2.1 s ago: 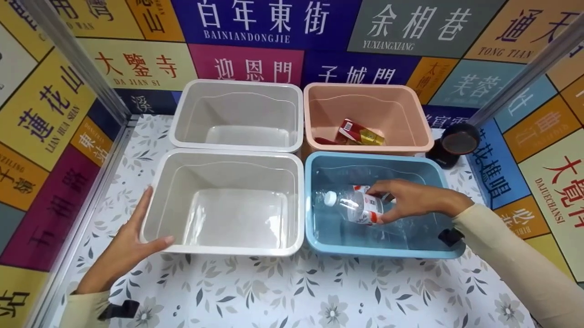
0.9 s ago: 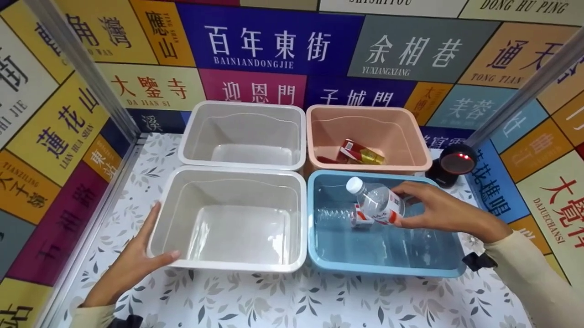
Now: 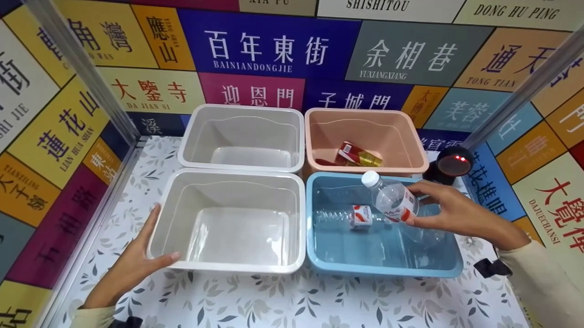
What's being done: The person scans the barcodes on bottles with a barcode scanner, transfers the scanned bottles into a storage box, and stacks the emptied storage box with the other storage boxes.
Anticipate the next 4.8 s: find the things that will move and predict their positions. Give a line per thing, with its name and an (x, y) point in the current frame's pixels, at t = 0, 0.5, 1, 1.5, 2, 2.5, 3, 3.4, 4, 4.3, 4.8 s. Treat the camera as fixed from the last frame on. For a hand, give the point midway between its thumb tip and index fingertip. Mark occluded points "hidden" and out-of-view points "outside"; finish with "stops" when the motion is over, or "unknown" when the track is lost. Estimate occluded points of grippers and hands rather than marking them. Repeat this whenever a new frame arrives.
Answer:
clear water bottle with red and white label: (399, 204) (410, 199) (423, 192) (435, 185) (445, 185) (452, 184) (457, 184) (459, 185) (459, 186) (461, 188) (464, 187)
right hand: (407, 202) (417, 196) (431, 189) (444, 184) (454, 179) (460, 179) (466, 180) (467, 181) (468, 183) stops

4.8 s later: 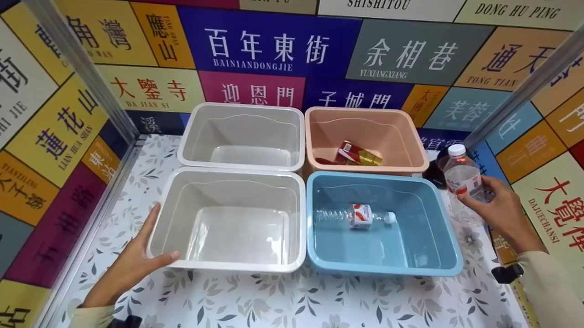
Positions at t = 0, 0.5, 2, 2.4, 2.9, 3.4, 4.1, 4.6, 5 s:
clear water bottle with red and white label: (464, 186) (466, 184) (465, 171) (464, 166) (461, 162) (458, 158) (454, 155) (447, 151) (438, 148)
right hand: (472, 183) (472, 181) (471, 170) (470, 166) (467, 163) (465, 160) (460, 157) (454, 153) (448, 152)

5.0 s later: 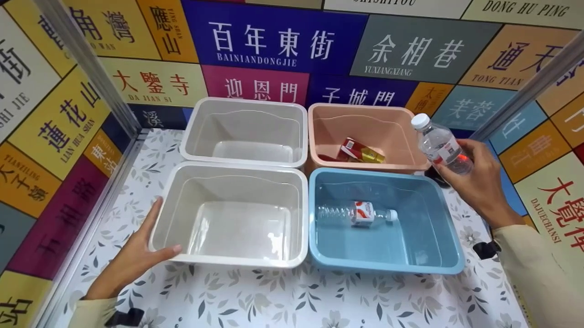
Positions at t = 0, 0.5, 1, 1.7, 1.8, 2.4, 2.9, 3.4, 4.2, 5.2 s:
clear water bottle with red and white label: (442, 147) (428, 145) (415, 143) (402, 141) (399, 140) (386, 138) (374, 137) (358, 135) (338, 138) (315, 141)
right hand: (452, 151) (439, 148) (426, 145) (412, 143) (410, 143) (400, 138) (388, 136) (373, 133) (353, 138) (330, 138)

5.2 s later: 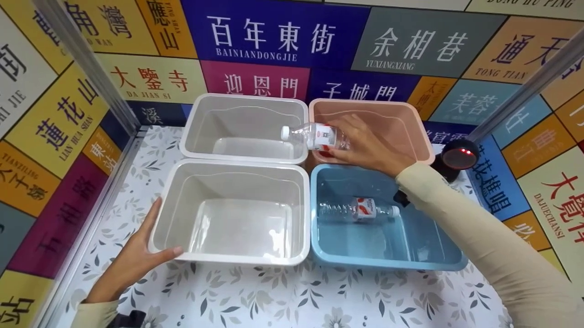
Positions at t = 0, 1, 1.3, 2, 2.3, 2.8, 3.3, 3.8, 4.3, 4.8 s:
clear water bottle with red and white label: (317, 137) (300, 136) (294, 134) (279, 137) (270, 139) (258, 141) (250, 143) (247, 144) (244, 144) hidden
right hand: (332, 134) (316, 134) (313, 130) (295, 133) (286, 134) (274, 135) (266, 136) (262, 137) (258, 139) (263, 139)

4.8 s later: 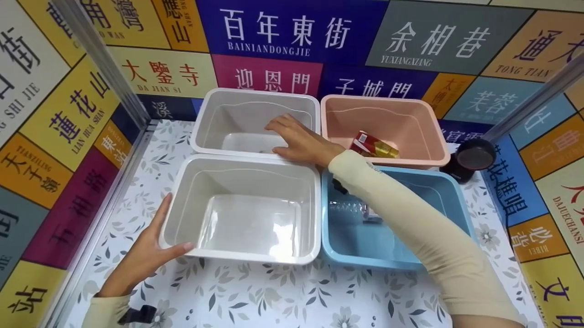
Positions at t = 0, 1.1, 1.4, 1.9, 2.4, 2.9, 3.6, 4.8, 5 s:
right hand: (274, 135) (316, 154) (335, 155) (368, 169) (387, 180) (393, 186) (396, 179) (374, 193) (374, 197)

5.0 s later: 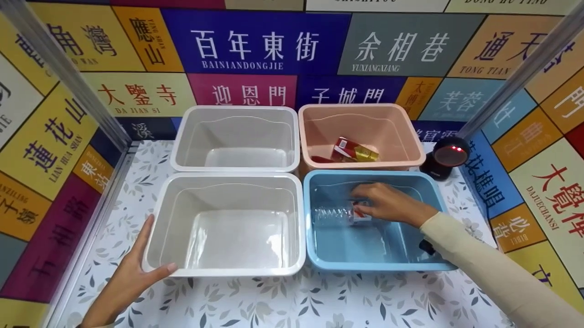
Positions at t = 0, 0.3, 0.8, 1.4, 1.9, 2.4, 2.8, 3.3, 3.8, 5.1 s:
clear water bottle with red and white label: (351, 214) (351, 214) (351, 214) (352, 223) (351, 219) (355, 214) (358, 212) (363, 204) (367, 198) (401, 171)
right hand: (356, 201) (357, 205) (357, 206) (356, 216) (354, 218) (358, 209) (360, 208) (365, 203) (370, 196) (407, 170)

